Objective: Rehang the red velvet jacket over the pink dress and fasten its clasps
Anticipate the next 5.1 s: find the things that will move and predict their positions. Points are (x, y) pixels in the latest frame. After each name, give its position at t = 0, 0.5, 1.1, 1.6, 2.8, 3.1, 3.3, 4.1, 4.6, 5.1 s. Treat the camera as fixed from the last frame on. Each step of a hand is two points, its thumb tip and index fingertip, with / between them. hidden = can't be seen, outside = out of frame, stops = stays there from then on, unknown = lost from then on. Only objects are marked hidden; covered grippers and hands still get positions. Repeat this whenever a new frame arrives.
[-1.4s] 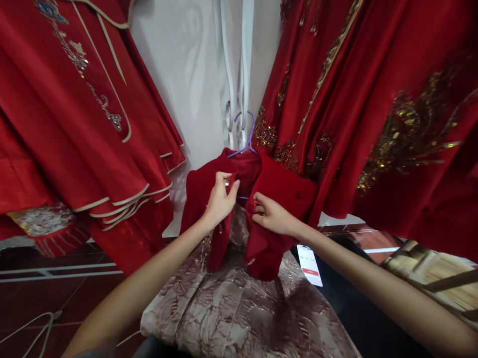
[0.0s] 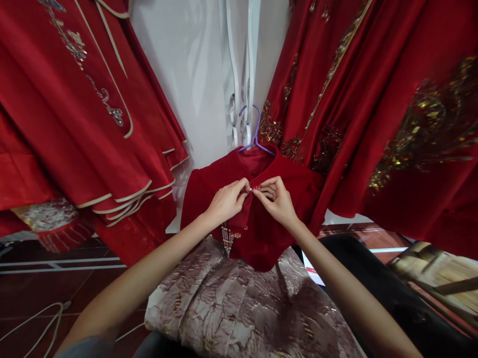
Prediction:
left hand: (245, 195)/(251, 192) (254, 193)/(250, 193) (256, 195)/(253, 199) (251, 202)/(254, 196) (264, 190)/(278, 191) (243, 204)/(252, 211) (226, 212)/(222, 211) (228, 210)/(228, 208) (233, 213)/(230, 209) (230, 216)/(230, 211)
right hand: (255, 193)/(263, 186) (259, 192)/(256, 187) (257, 198)/(260, 187) (253, 213)/(267, 188) (284, 226)/(296, 204) (269, 239)/(274, 220) (265, 242)/(264, 229) (239, 220)/(239, 212) (236, 212)/(230, 207) (236, 211)/(229, 212)

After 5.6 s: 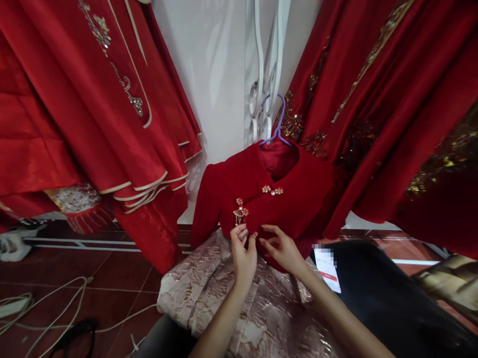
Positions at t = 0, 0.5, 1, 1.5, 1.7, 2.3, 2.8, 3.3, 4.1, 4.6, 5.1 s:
left hand: (251, 235)/(245, 228) (260, 239)/(254, 226) (253, 240)/(237, 224) (266, 240)/(257, 226) (260, 239)/(255, 231) (258, 241)/(256, 236) (247, 239)/(241, 232) (252, 243)/(250, 235) (256, 245)/(256, 236) (257, 240)/(256, 237) (257, 240)/(254, 240)
right hand: (264, 238)/(263, 229) (269, 235)/(273, 232) (285, 224)/(288, 222) (282, 227)/(285, 225) (278, 232)/(279, 229) (264, 237)/(261, 235) (271, 231)/(267, 228) (263, 239)/(268, 233) (262, 240)/(264, 234) (263, 239)/(262, 236) (261, 241)/(261, 237)

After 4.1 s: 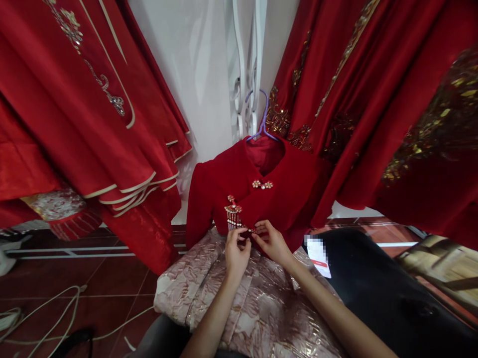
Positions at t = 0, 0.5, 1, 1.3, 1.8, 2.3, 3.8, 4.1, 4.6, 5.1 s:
red velvet jacket: (257, 197) (256, 197) (256, 198) (258, 198) (258, 197) (258, 198) (262, 200) (261, 199) (258, 200) (261, 177)
left hand: (248, 239)/(248, 231) (249, 234)/(248, 232) (248, 235)/(246, 235) (238, 218)/(237, 215) (238, 208)/(236, 204) (236, 208)/(234, 205) (267, 187)/(272, 188) (266, 183)/(271, 184) (262, 193)/(259, 179) (236, 184)/(232, 180)
right hand: (254, 234)/(256, 228) (254, 233)/(254, 230) (252, 235)/(252, 231) (261, 241)/(261, 238) (265, 244)/(264, 240) (264, 244)/(263, 241) (290, 234)/(282, 231) (286, 220)/(281, 219) (256, 185)/(273, 161) (276, 183)/(303, 163)

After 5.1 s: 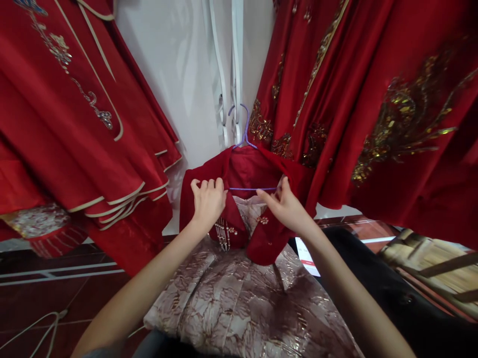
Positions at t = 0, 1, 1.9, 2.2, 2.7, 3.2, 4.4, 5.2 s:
red velvet jacket: (246, 184) (222, 182) (189, 213) (195, 210) (189, 215) (181, 216) (213, 234) (221, 235)
pink brocade dress: (243, 294) (246, 275) (246, 272) (246, 271) (245, 271) (245, 270) (256, 281) (255, 274)
purple wire hanger: (246, 148) (246, 148) (246, 148) (246, 148) (246, 148) (246, 148) (246, 148) (242, 158)
left hand: (224, 191)/(221, 188) (204, 170)/(199, 168) (197, 176)/(196, 177) (202, 175)/(201, 177) (194, 172)/(188, 175) (178, 173)/(170, 177) (234, 202)/(229, 204) (258, 208)/(255, 210)
right hand: (259, 189)/(283, 169) (290, 175)/(296, 172) (294, 170)/(294, 169) (298, 169)/(295, 168) (313, 168)/(312, 168) (313, 176)/(312, 177) (336, 173)/(333, 173) (289, 156)/(287, 156)

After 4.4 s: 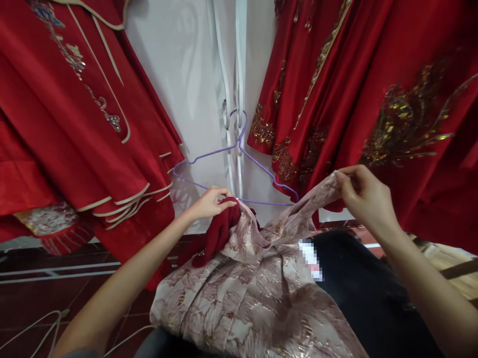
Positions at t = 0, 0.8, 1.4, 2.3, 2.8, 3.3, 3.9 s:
red velvet jacket: (215, 234) (223, 235) (181, 222) (188, 215) (189, 216) (197, 215) (181, 217)
pink brocade dress: (258, 281) (256, 274) (249, 272) (249, 268) (248, 267) (249, 269) (251, 274)
purple wire hanger: (238, 164) (248, 161) (254, 158) (255, 154) (254, 157) stops
left hand: (237, 203)/(232, 205) (260, 209)/(257, 211) (184, 188)/(176, 191) (192, 176)/(185, 175) (199, 179)/(194, 179) (214, 185)/(210, 185) (172, 185)/(168, 186)
right hand: (336, 175)/(334, 176) (291, 159)/(289, 159) (299, 161)/(298, 163) (301, 159)/(298, 159) (298, 163)/(296, 162) (293, 165)/(290, 166) (293, 162)/(291, 165)

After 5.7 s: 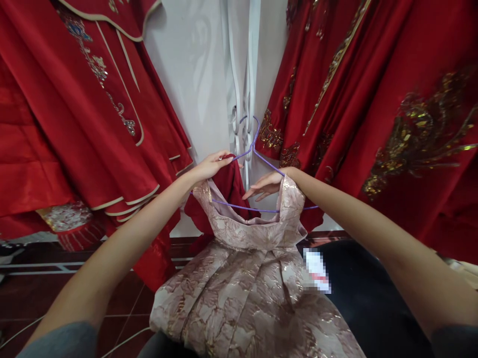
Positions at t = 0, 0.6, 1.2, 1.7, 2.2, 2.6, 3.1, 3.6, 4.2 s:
red velvet jacket: (230, 185) (253, 181) (261, 180) (263, 177) (258, 186) (255, 188) (254, 208) stops
left hand: (237, 159)/(236, 163) (238, 158)/(235, 164) (238, 158)/(236, 163) (207, 152)/(209, 149) (201, 180)/(197, 176) (211, 179)/(207, 178) (251, 201)/(249, 195) (250, 212)/(246, 203) (254, 209)/(256, 208)
right hand: (250, 189)/(249, 198) (281, 155)/(279, 149) (315, 144)/(309, 147) (311, 154)/(327, 154) (321, 186)/(326, 179) (290, 186)/(294, 186) (253, 211)/(258, 202) (261, 208)/(264, 201) (263, 207)/(266, 205)

